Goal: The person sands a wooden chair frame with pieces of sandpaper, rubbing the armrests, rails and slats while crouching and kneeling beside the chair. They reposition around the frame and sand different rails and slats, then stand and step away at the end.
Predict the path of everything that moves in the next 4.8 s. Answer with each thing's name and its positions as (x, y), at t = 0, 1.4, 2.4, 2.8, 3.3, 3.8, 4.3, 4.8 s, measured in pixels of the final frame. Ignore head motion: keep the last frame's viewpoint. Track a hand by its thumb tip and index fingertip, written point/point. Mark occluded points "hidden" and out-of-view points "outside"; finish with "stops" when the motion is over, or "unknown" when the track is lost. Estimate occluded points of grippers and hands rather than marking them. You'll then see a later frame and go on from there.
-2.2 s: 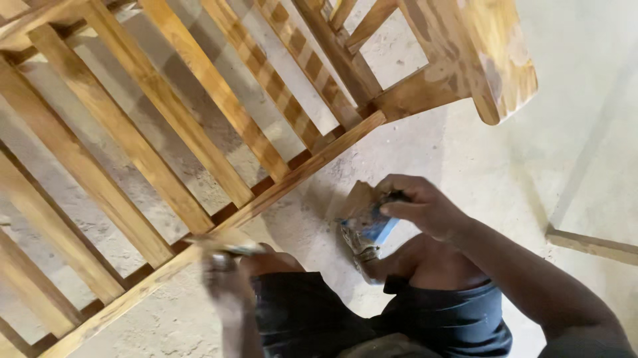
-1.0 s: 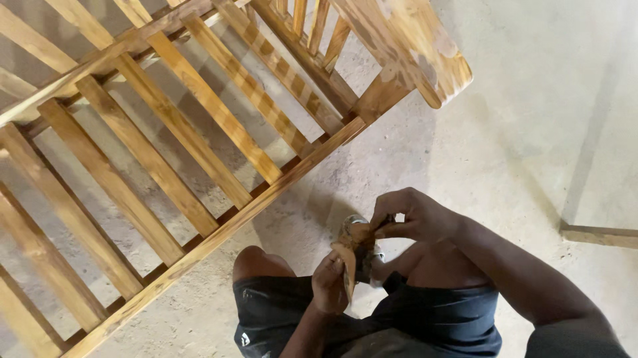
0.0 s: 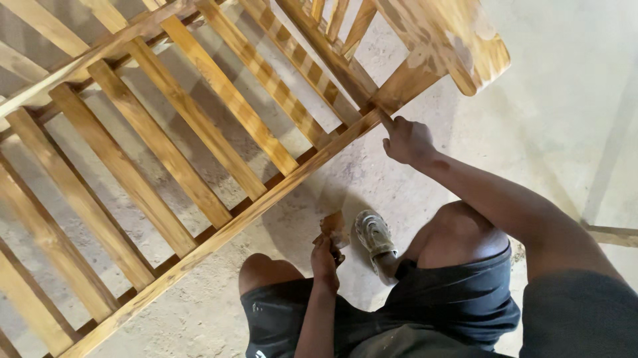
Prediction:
metal scraper with lump of wood filler: (333, 227) (337, 225) (349, 288) (356, 297) (294, 218) (258, 182) (266, 187) (261, 180)
blue metal scraper with filler-coated edge: (339, 240) (345, 235) (374, 260) (368, 264) (354, 165) (365, 128) (310, 122) (299, 121)
left hand: (325, 235)/(333, 238) (332, 234)/(338, 236) (343, 281)/(353, 281) (341, 286)/(357, 281) (284, 232)/(285, 211) (253, 191)/(243, 188) (255, 196)/(242, 184) (259, 194)/(240, 182)
right hand: (381, 141)/(378, 108) (395, 143)/(379, 103) (380, 253)/(366, 243) (376, 262)/(375, 251) (371, 151)/(358, 155) (370, 136)/(362, 122) (308, 132)/(302, 122) (302, 127)/(299, 114)

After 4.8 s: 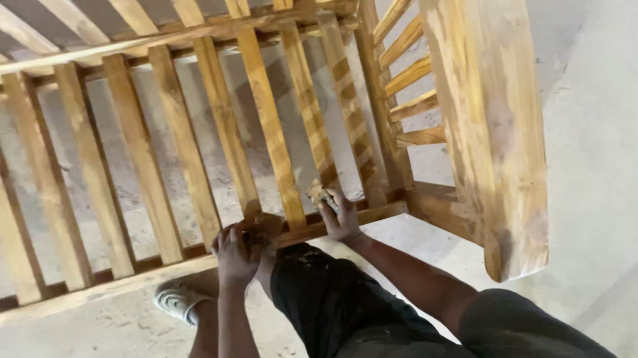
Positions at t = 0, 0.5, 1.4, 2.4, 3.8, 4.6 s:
blue metal scraper with filler-coated edge: (322, 196) (325, 195) (322, 183) (315, 180) stops
left hand: (256, 242)/(244, 224) (268, 230)/(237, 218) (224, 351)/(211, 353) (225, 336)/(217, 345) (225, 329)/(204, 347) (226, 330)/(205, 345)
right hand: (322, 203)/(325, 190) (327, 196)/(329, 182) (325, 186)/(323, 179) (313, 180)/(315, 163) (309, 182)/(300, 169) (308, 180)/(305, 168)

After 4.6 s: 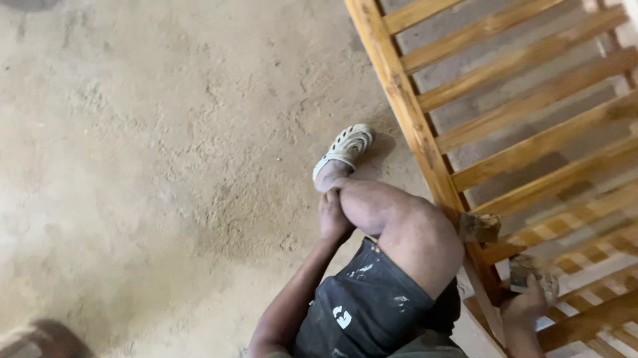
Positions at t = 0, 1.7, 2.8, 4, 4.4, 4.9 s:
blue metal scraper with filler-coated edge: (531, 275) (553, 259) (582, 255) (605, 219) (613, 213) (605, 219)
right hand: (532, 272)/(545, 267) (546, 268)/(562, 255) (576, 268)/(576, 238) (608, 226)/(596, 211) (618, 216)/(606, 203) (606, 228)/(595, 213)

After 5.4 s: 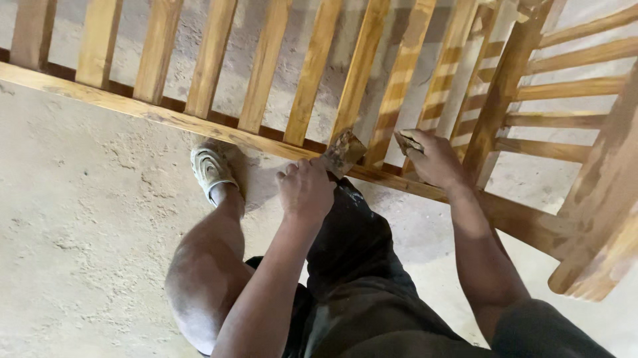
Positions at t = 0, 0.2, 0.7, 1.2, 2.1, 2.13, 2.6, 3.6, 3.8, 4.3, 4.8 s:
metal scraper with lump of wood filler: (343, 153) (348, 152) (328, 140) (276, 97) (303, 68) (303, 67) (299, 78) (210, 79) (208, 74) (204, 72) (209, 86)
blue metal scraper with filler-coated edge: (407, 143) (414, 157) (386, 155) (391, 145) (387, 154) (385, 157) (393, 161) (357, 151) (349, 149) (347, 148) (339, 153)
left hand: (331, 184)/(313, 168) (340, 168)/(322, 154) (318, 147)/(314, 140) (257, 108)/(251, 108) (285, 84)/(281, 84) (286, 83)/(282, 83) (282, 90)/(280, 92) (207, 78)/(209, 74) (194, 75)/(200, 74) (192, 75)/(194, 76) (196, 88)/(199, 91)
right hand: (406, 148)/(401, 129) (413, 155)/(410, 138) (393, 165)/(383, 145) (402, 163)/(384, 144) (389, 159)/(381, 146) (387, 161)/(379, 148) (398, 165)/(385, 159) (336, 172)/(327, 153) (357, 159)/(343, 146) (349, 153)/(339, 146) (341, 160)/(329, 156)

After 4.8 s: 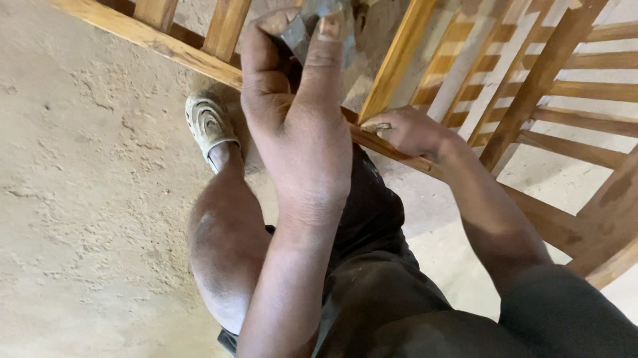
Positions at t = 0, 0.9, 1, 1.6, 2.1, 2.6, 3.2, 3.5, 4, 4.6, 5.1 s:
metal scraper with lump of wood filler: (327, 32) (283, 27) (266, 23) outside outside outside (240, 1) (235, 4) (216, 5) (229, 8) outside
blue metal scraper with filler-coated edge: (377, 127) (397, 124) (379, 102) hidden hidden hidden hidden hidden hidden hidden hidden
left hand: (323, 34)/(321, 38) (256, 45)/(253, 39) (238, 38)/(234, 27) outside/(202, 4) outside/(231, 18) outside/(239, 18) (261, 9)/(266, 19) (256, 16)/(265, 23) (239, 27)/(251, 30) (253, 14)/(263, 30) outside/(258, 25)
right hand: (379, 136)/(364, 129) (397, 122)/(383, 114) (386, 112)/(372, 99) (331, 123)/(330, 106) (311, 125)/(312, 109) (297, 128)/(302, 102) (336, 98)/(331, 77) (315, 105)/(319, 78) (333, 99)/(324, 81) (288, 100)/(274, 69) (305, 114)/(293, 86)

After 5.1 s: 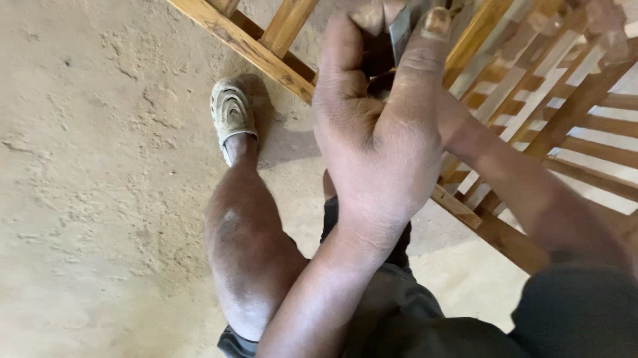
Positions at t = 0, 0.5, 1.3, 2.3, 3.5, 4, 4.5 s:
metal scraper with lump of wood filler: (409, 25) (428, 17) outside (380, 13) (388, 8) stops
blue metal scraper with filler-coated edge: hidden (449, 100) (456, 47) (449, 41) outside outside outside
left hand: (421, 32)/(419, 56) (402, 60)/(394, 60) outside outside outside stops
right hand: (369, 130)/(358, 101) (446, 102)/(445, 84) (453, 51)/(462, 36) (447, 50)/(459, 27) outside outside outside

